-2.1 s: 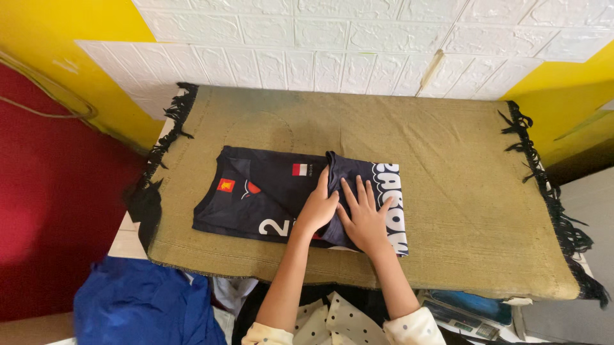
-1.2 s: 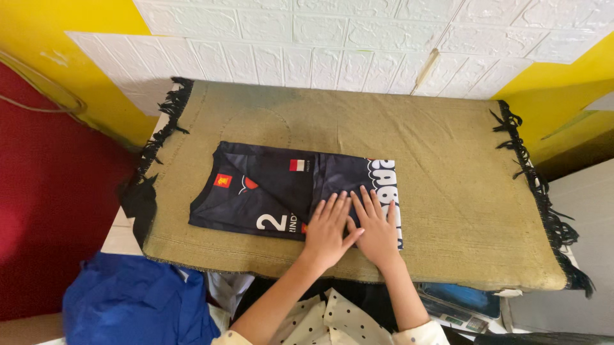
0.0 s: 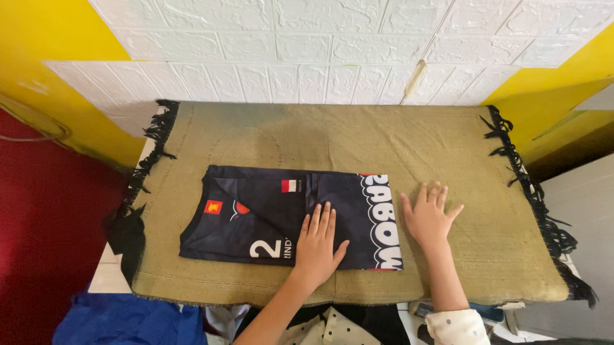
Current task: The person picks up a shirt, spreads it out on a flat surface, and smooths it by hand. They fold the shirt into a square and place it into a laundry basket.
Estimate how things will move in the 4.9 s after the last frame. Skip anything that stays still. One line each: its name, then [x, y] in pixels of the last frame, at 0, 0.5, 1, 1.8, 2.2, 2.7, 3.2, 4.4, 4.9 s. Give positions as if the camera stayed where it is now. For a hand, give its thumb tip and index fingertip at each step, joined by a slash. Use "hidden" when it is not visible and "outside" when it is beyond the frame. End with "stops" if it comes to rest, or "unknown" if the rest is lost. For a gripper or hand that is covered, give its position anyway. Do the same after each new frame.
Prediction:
dark printed T-shirt: [293, 218] [293, 218] [293, 218] [293, 218] [297, 222] [304, 221] [323, 217] [348, 215] [345, 212]
left hand: [347, 241]/[331, 210] [310, 218]/[293, 197] [304, 190]/[294, 170] [209, 270]/[199, 263] [203, 234]/[217, 213] [200, 232]/[221, 203] [247, 203]/[282, 176] [339, 166]/[339, 160] [315, 188]/[310, 172]
right hand: [403, 194]/[425, 179] [343, 211]/[347, 185] [342, 211]/[347, 184] [223, 268]/[219, 238] [240, 225]/[236, 217] [222, 202]/[232, 183] [295, 196]/[286, 174] [394, 239]/[412, 248] [397, 200]/[406, 191]

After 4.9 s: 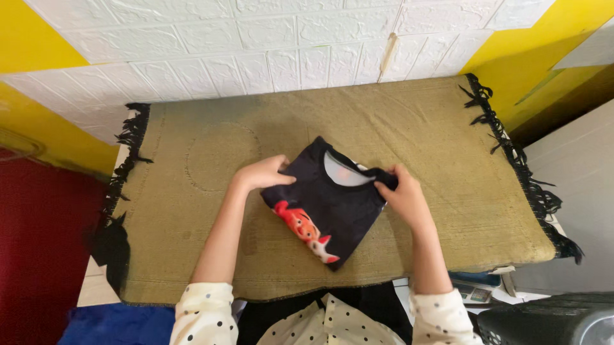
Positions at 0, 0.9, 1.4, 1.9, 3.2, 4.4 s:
dark printed T-shirt: [328, 201] [332, 201] [330, 202] [330, 202] [330, 202] [335, 185]
left hand: [295, 180]/[290, 164] [297, 164]/[288, 154] [309, 218]/[305, 194] [296, 215]/[292, 190] [283, 185]/[275, 168] [313, 193]/[339, 199]
right hand: [378, 184]/[387, 174] [370, 168]/[384, 159] [357, 220]/[364, 193] [361, 213]/[368, 183] [362, 189]/[372, 169] [354, 172]/[341, 165]

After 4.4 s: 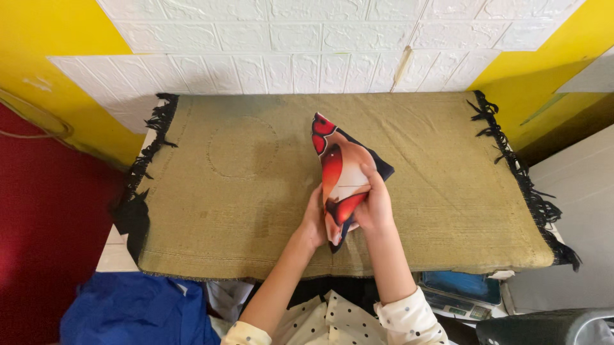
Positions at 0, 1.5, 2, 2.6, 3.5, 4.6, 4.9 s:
dark printed T-shirt: [345, 179] [326, 160] [324, 155] [324, 155] [324, 155] [325, 146] [341, 158]
left hand: [324, 187]/[348, 193] [294, 140]/[283, 126] [316, 180]/[310, 158] [313, 172]/[306, 155] [315, 153]/[313, 140] [303, 154]/[314, 152] [317, 146]/[344, 161]
right hand: [365, 166]/[353, 160] [350, 137]/[359, 119] [332, 175]/[334, 154] [326, 166]/[328, 143] [320, 166]/[331, 144] [332, 145]/[329, 146] [368, 144]/[356, 141]

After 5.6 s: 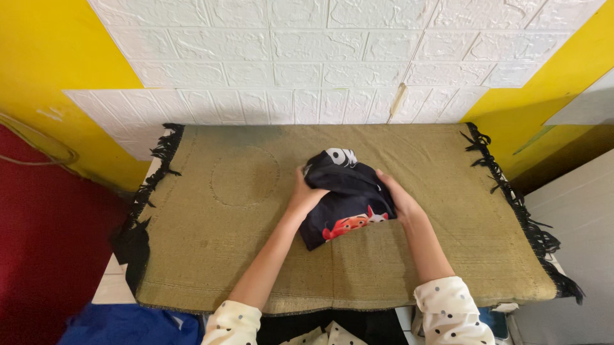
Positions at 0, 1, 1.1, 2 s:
dark printed T-shirt: [347, 196] [335, 198] [334, 200] [540, 323]
left hand: [333, 184]/[311, 166] [304, 195]/[306, 200] [303, 195]/[303, 192] [512, 265]/[526, 256]
right hand: [382, 172]/[367, 177] [355, 172]/[365, 182] [354, 176]/[358, 179] outside

